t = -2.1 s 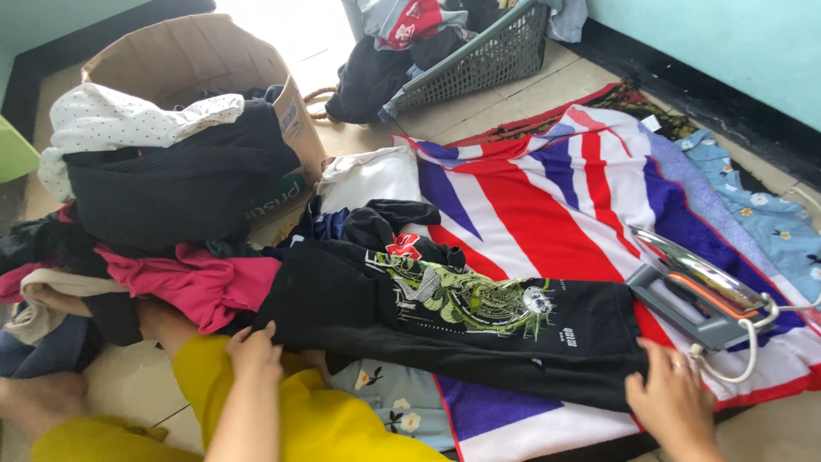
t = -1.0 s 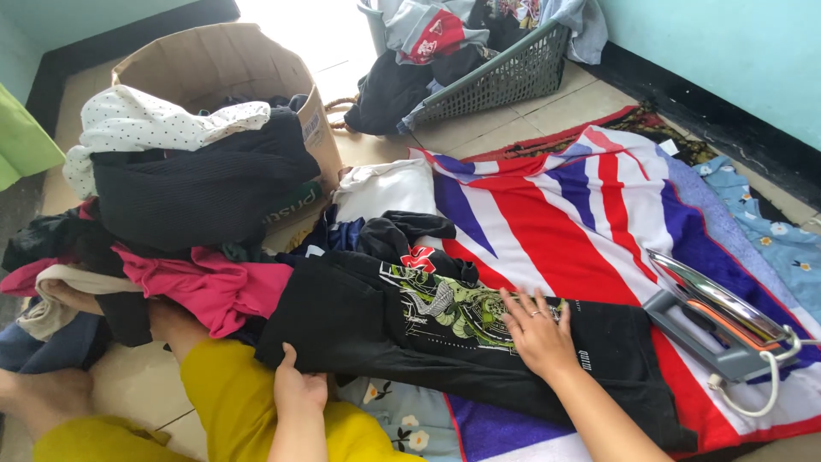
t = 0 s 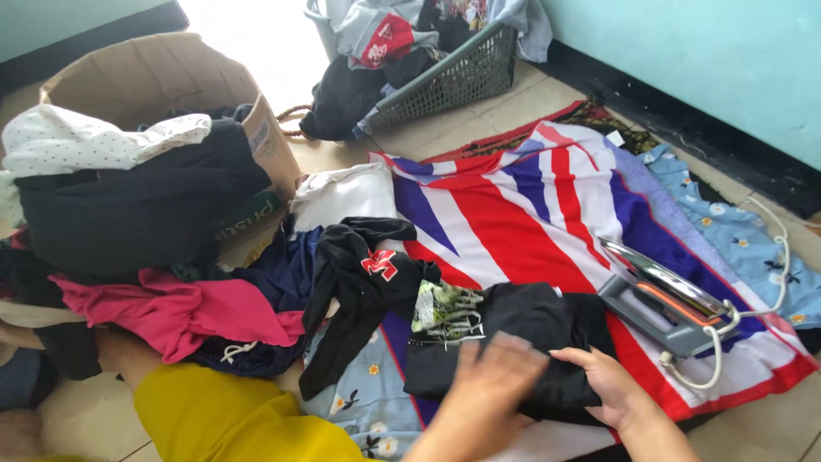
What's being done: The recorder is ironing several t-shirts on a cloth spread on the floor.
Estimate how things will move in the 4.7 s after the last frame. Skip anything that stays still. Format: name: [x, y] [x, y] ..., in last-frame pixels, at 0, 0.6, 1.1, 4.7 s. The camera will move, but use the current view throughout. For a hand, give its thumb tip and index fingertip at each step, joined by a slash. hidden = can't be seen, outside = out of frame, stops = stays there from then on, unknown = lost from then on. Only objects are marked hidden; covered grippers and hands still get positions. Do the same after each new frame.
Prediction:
black t-shirt with green Angel print: [511, 340] [523, 346] [522, 336] [327, 230]
folded white garment: [344, 196] [344, 196] [344, 196] [381, 241]
left hand: [522, 419]/[531, 347] [436, 380]/[445, 326] [468, 388]/[454, 331] [383, 345]/[372, 342]
right hand: [559, 349]/[546, 351] [603, 358]/[608, 369] [562, 347]/[575, 317] [387, 228]/[408, 241]

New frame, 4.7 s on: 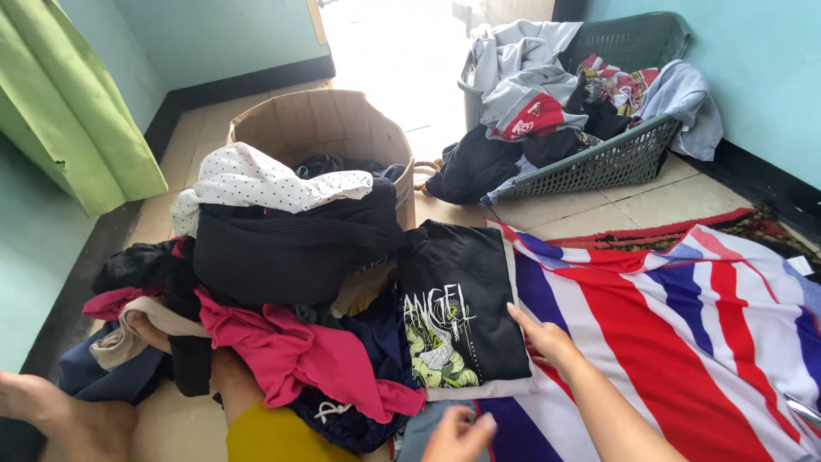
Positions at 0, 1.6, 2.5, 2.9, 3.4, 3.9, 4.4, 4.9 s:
black t-shirt with green Angel print: [462, 305] [488, 237] [465, 223] [477, 245] stops
folded white garment: [511, 327] [528, 218] [508, 223] [520, 230] stops
black AC/DC t-shirt: hidden hidden hidden hidden outside outside outside [743, 430]
right hand: [512, 311]/[528, 328] [517, 244]/[512, 254] [493, 224]/[505, 244] [516, 350]/[525, 334] [551, 459]/[559, 453] [615, 383]/[605, 345] [753, 353]/[725, 312] outside

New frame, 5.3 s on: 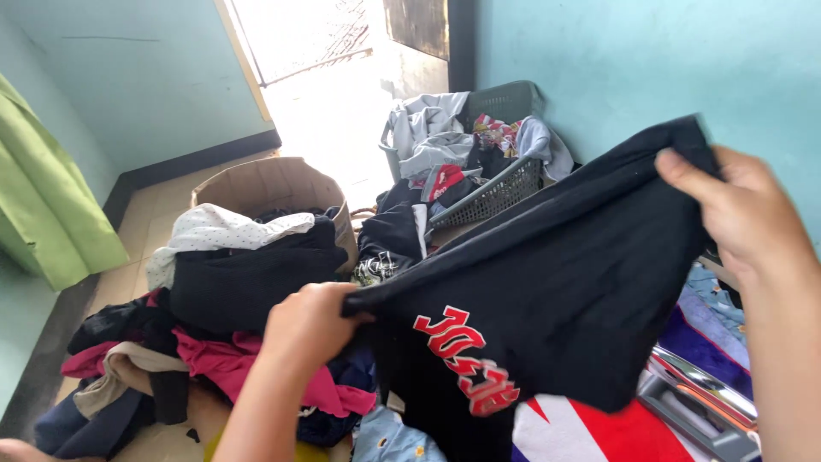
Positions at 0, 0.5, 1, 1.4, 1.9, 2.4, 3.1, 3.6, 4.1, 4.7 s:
black AC/DC t-shirt: [532, 314] [523, 300] [499, 361] [495, 367] [507, 371] [515, 219] [508, 367] [508, 360] [502, 354] [502, 354]
gray and orange electric iron: [699, 404] [699, 404] [699, 404] [699, 404] [699, 404] [699, 404] [699, 404] [702, 398] [582, 374] [517, 385]
left hand: [379, 315]/[366, 290] [311, 284]/[309, 265] [415, 315]/[378, 287] [416, 441]/[384, 443] [367, 365]/[382, 371] [371, 172]/[381, 171] [387, 419]/[377, 430] [408, 410]/[390, 396] [447, 446]/[446, 403] [437, 449]/[434, 407]
right hand: [651, 167]/[644, 165] [742, 225]/[714, 227] [586, 312]/[608, 288] [586, 429]/[610, 430] [675, 396]/[675, 396] [690, 191]/[706, 183] [637, 461]/[635, 454] [690, 432]/[688, 413] [594, 374]/[619, 380] [515, 396]/[540, 390]

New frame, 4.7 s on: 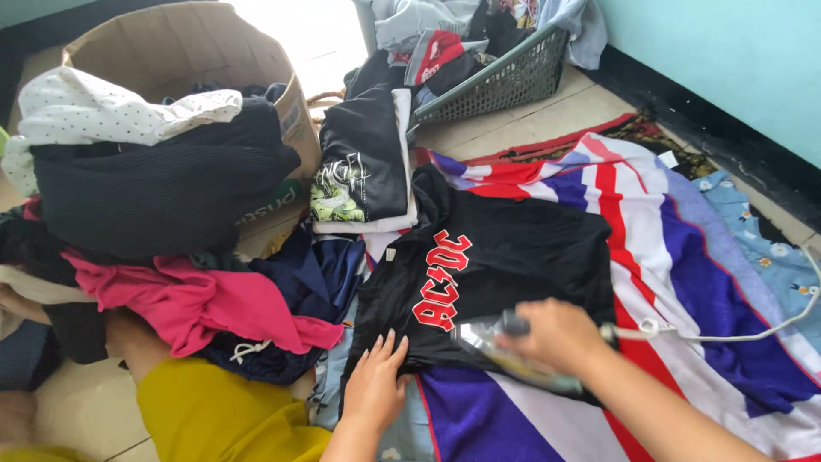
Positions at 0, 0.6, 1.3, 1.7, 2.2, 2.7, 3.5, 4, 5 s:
gray and orange electric iron: [520, 349] [471, 371] [510, 400] [402, 346] [562, 302] [541, 228] [572, 261] [497, 259] [530, 218]
left hand: [407, 378]/[407, 335] [369, 337]/[346, 339] [350, 340]/[348, 347] [351, 343]/[350, 347] [379, 326]/[369, 314] [469, 338]/[442, 294] [453, 336]/[410, 293] [450, 342]/[398, 292] [412, 325]/[399, 303]
right hand: [500, 332]/[529, 324] [464, 347]/[490, 336] [538, 359]/[564, 352] [424, 332]/[450, 318] [572, 278]/[607, 292] [537, 220]/[568, 222] [580, 256]/[610, 265] [495, 272]/[523, 270] [522, 218]/[553, 221]

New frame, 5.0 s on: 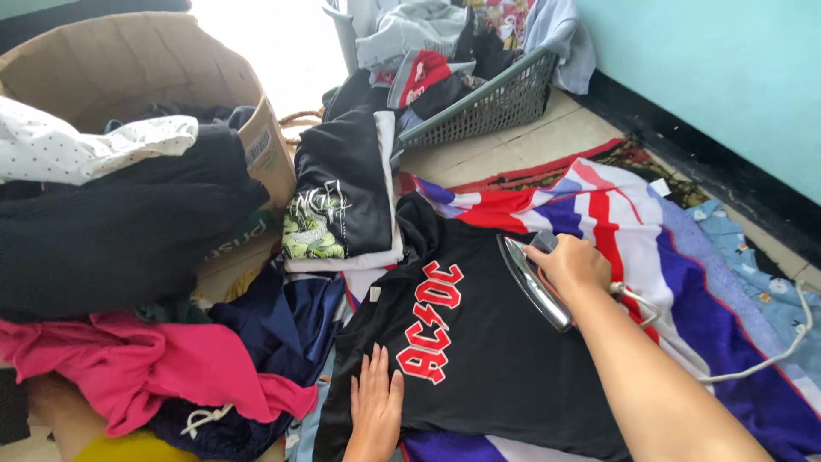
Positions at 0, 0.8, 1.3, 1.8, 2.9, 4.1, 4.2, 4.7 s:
black AC/DC t-shirt: [477, 336] [477, 336] [477, 336] [477, 336] [477, 341] [459, 395] [473, 382] [578, 401]
gray and orange electric iron: [539, 277] [615, 386] [402, 441] [489, 429] [645, 352] [780, 422] stops
left hand: [396, 379]/[382, 352] [401, 380]/[378, 353] [287, 379]/[302, 379] [299, 377]/[308, 385] [442, 421]/[462, 398] [425, 450]/[423, 431] [407, 445]/[413, 421] [366, 222]/[370, 220]
right hand: [517, 258]/[550, 260] [598, 351]/[625, 360] [398, 417]/[428, 392] [485, 405]/[512, 387] [644, 309]/[644, 322] [575, 364]/[581, 369] [602, 358]/[603, 363] outside

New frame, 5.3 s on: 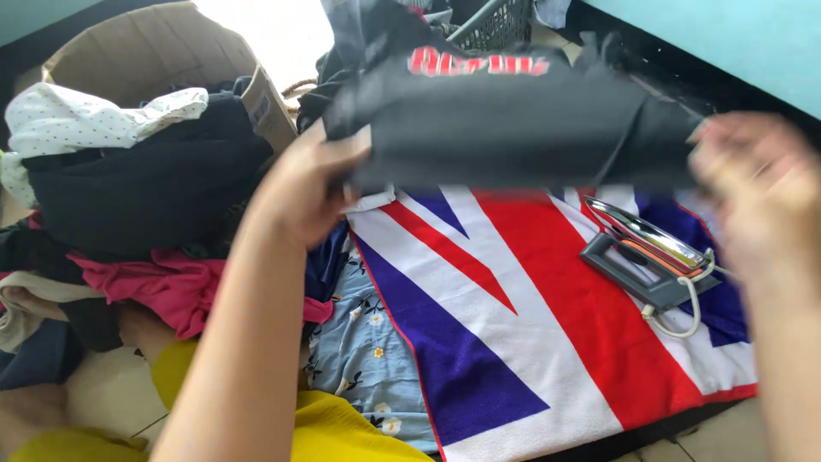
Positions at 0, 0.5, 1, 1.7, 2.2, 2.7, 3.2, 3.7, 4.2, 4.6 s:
black AC/DC t-shirt: [513, 115] [467, 248] [469, 251] [469, 253] [465, 254] stops
gray and orange electric iron: [648, 257] [648, 257] [648, 257] [585, 269] [522, 283] [489, 338] [487, 316] [490, 245] [455, 329] [517, 264]
left hand: [367, 137]/[373, 131] [365, 325]/[364, 326] [369, 327]/[356, 318] [377, 314]/[360, 310] [356, 312]/[351, 321] stops
right hand: [700, 158]/[714, 142] [571, 349]/[575, 339] [597, 306]/[605, 300] [589, 256]/[617, 254] [520, 277]/[549, 270] [503, 332]/[529, 326] [498, 302]/[520, 299] [486, 234]/[512, 231] [468, 327]/[498, 321] [521, 246]/[548, 248]

